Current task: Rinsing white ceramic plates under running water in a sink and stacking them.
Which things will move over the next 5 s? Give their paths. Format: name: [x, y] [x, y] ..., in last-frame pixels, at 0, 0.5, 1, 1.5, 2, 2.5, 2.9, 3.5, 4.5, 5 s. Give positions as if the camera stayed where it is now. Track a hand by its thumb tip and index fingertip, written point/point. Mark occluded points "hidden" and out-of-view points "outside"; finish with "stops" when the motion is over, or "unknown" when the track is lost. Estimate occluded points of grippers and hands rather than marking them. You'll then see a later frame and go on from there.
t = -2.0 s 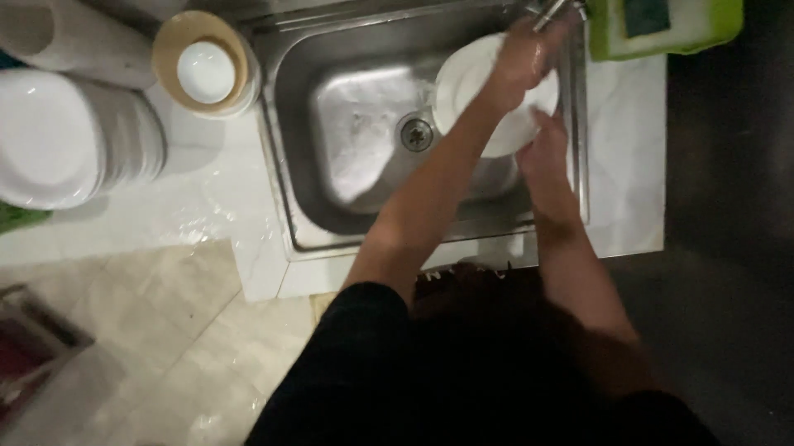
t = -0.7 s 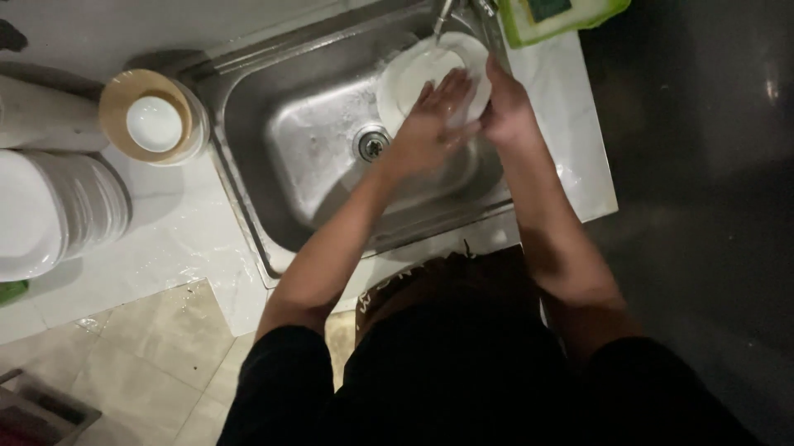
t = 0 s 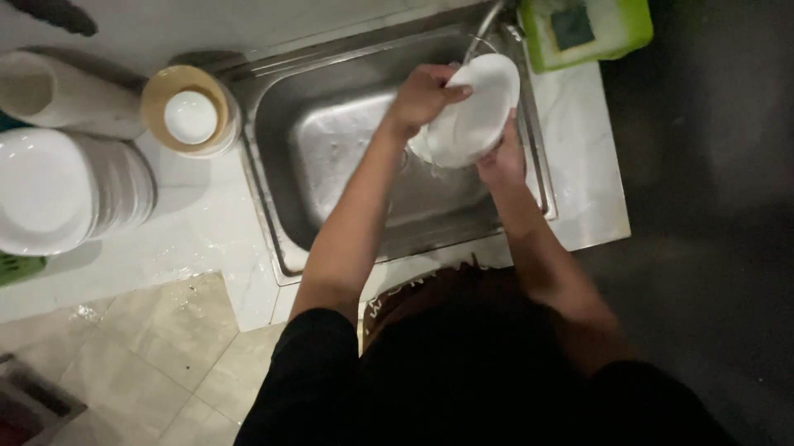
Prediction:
round white ceramic plate: [474, 109] [448, 140] [549, 153] [576, 180] stops
round white ceramic plate: [434, 115] [434, 115] [434, 115] [444, 108] [440, 87] [448, 100] [488, 99] [453, 104] [450, 98] [513, 109]
left hand: [469, 91]/[466, 91] [435, 166]/[434, 167] [418, 129]/[390, 121] [415, 121]/[391, 110] [428, 106]/[422, 103] [424, 78]/[410, 75] [471, 122]/[474, 85] [457, 91]/[440, 47] [423, 66]/[410, 76] [509, 102]/[515, 69]
right hand: [510, 109]/[487, 106] [477, 110]/[457, 125] [581, 160]/[592, 151] [599, 196]/[619, 198] [449, 113]/[449, 87] [491, 78]/[463, 77] [533, 97]/[496, 88] [510, 88]/[474, 79] [482, 108]/[481, 100] [498, 131]/[498, 100]

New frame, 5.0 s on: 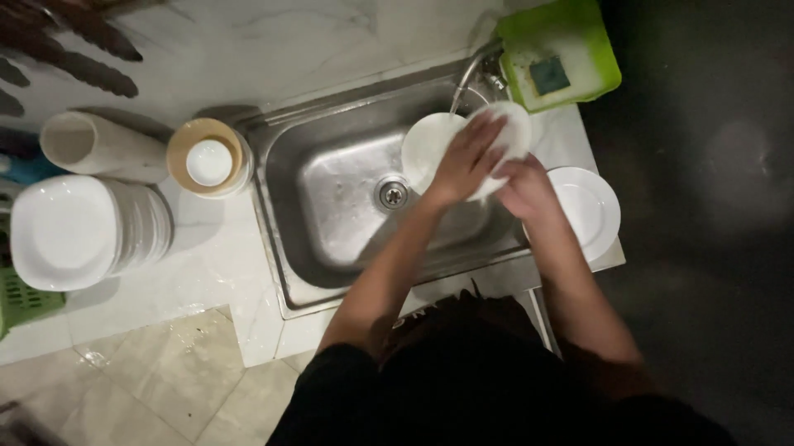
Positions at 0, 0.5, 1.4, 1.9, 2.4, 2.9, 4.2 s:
round white ceramic plate: [495, 149] [466, 219] [576, 213] [579, 201] [584, 213] stops
round white ceramic plate: [435, 151] [435, 151] [443, 149] [430, 148] [431, 140] [477, 137] [437, 150]
left hand: [495, 143]/[498, 115] [456, 196]/[458, 202] [415, 161]/[397, 164] [411, 159]/[405, 142] [403, 132]/[380, 113] [461, 140]/[450, 100] [423, 138]/[421, 132]
right hand: [487, 169]/[485, 142] [455, 227]/[459, 209] [553, 260]/[549, 225] [527, 247]/[544, 203] [462, 128]/[447, 123] [527, 123]/[488, 112] [462, 108]/[453, 116]

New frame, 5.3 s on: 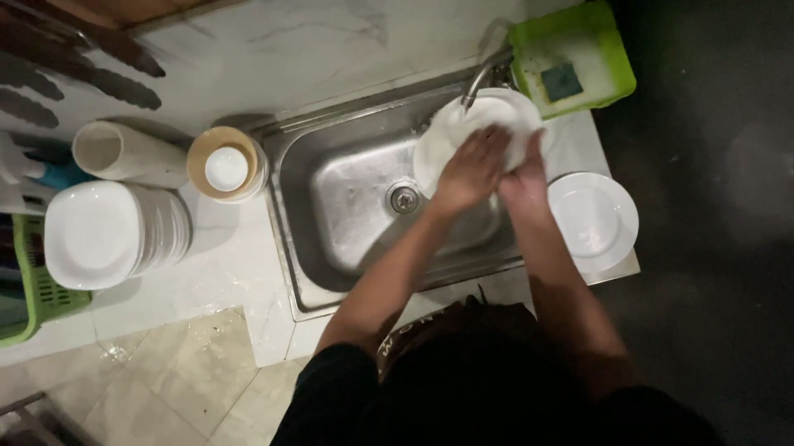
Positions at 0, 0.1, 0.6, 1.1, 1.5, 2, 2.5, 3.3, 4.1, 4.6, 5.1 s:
round white ceramic plate: [491, 140] [497, 139] [445, 167] [474, 215] [576, 210] [576, 220] [583, 221] stops
round white ceramic plate: [437, 161] [437, 161] [437, 161] [437, 161] [437, 161] [448, 158] [426, 130] [437, 149] [414, 164] [430, 153] [434, 166]
left hand: [500, 161]/[508, 132] [473, 161]/[473, 132] [442, 149]/[439, 138] [458, 207]/[461, 203] [449, 179]/[435, 167] [425, 166]/[401, 156] [429, 159]/[419, 130] [478, 166]/[476, 136] [462, 153]/[454, 114] [455, 168]/[448, 155] [413, 121]/[412, 134]
right hand: [539, 125]/[505, 120] [543, 133]/[513, 125] [460, 188]/[476, 176] [510, 178]/[509, 197] [604, 225]/[604, 228] [599, 234]/[633, 234] [447, 147]/[446, 127] [517, 136]/[496, 131] [499, 133]/[464, 127] [465, 113]/[454, 132] [459, 178]/[467, 165]

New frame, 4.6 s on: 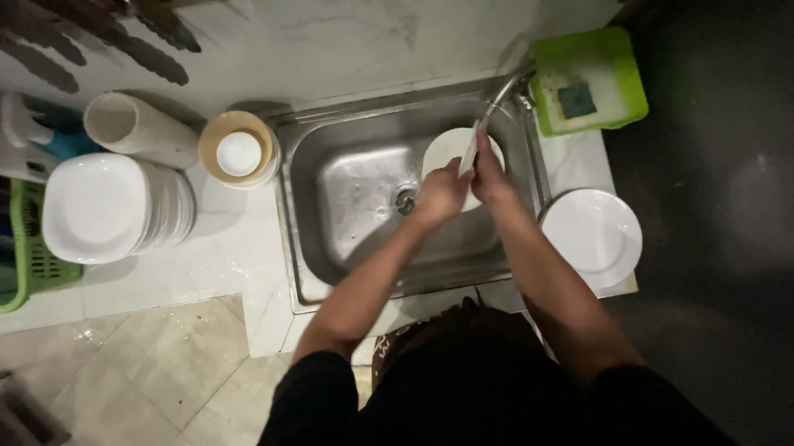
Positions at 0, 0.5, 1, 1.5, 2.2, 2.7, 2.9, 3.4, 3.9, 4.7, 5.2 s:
round white ceramic plate: [470, 152] [468, 166] [523, 136] [500, 156] [497, 165] [505, 165] [493, 171] [481, 181] [507, 194] [586, 235] [595, 232]
left hand: [471, 174]/[464, 161] [434, 124]/[430, 137] [518, 144]/[522, 118] [520, 161]/[529, 142] [497, 200]/[506, 178] [482, 134]/[475, 154] [474, 153]/[467, 149] [458, 187]/[466, 181] [477, 189]/[468, 187] [462, 185]/[444, 176] [435, 165]/[415, 158]
right hand: [486, 121]/[471, 139] [475, 184]/[483, 171] [539, 114]/[501, 118] [542, 132]/[497, 128] [530, 134]/[510, 143] [523, 159]/[524, 156] [515, 182]/[527, 174] [476, 178]/[477, 161] [587, 202]/[612, 187] [613, 251]/[643, 240] [527, 209]/[550, 181]

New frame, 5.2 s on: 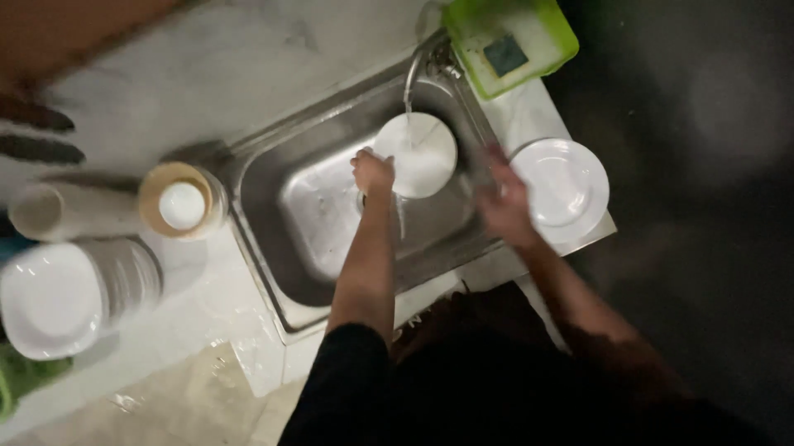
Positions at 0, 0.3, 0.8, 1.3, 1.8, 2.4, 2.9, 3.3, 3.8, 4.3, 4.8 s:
round white ceramic plate: [414, 155] [415, 157] [374, 160] [398, 153] [400, 157] [450, 132] [400, 161] [405, 180] [534, 186] [558, 191] [557, 192]
left hand: [393, 159]/[372, 157] [401, 177]/[388, 161] [370, 161]/[354, 138] [454, 154]/[444, 117] [462, 148]/[460, 112] [440, 124]/[442, 113] [373, 166]/[385, 153] [384, 187]/[377, 183] [501, 185]/[497, 177] [443, 159]/[425, 164] [403, 174]/[386, 167]
right hand: [482, 186]/[495, 152] [427, 212]/[423, 178] [407, 122]/[415, 123] [457, 120]/[432, 129] [460, 129]/[438, 127] [460, 140]/[461, 140] [429, 162]/[436, 139] [500, 184]/[514, 150] [575, 188]/[607, 174] [592, 200]/[612, 179] [540, 184]/[558, 155]

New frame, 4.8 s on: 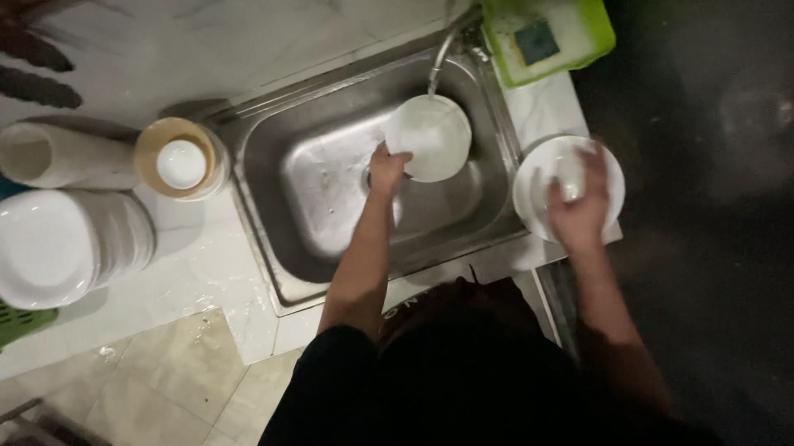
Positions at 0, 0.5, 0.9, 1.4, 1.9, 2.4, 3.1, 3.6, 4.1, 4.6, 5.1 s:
round white ceramic plate: [428, 138] [402, 128] [425, 124] [411, 131] [434, 111] [426, 126] [446, 128] [453, 128] [434, 199] [455, 181] [521, 175]
left hand: [410, 152]/[393, 143] [366, 135]/[344, 93] [448, 104]/[420, 78] [460, 114]/[447, 84] [466, 142]/[459, 99] [427, 129]/[423, 125] [451, 79]/[459, 64] [446, 138]/[443, 123] [430, 181]/[423, 190] [421, 134]/[433, 148] [488, 161]/[484, 147]
right hand: [553, 179]/[577, 152] [412, 100]/[420, 99] [465, 97]/[431, 96] [480, 111]/[437, 107] [498, 98]/[463, 92] [430, 77]/[417, 93] [453, 157]/[451, 129] [489, 110]/[457, 115] [445, 180]/[439, 179] [455, 211]/[444, 188] [582, 184]/[618, 181]

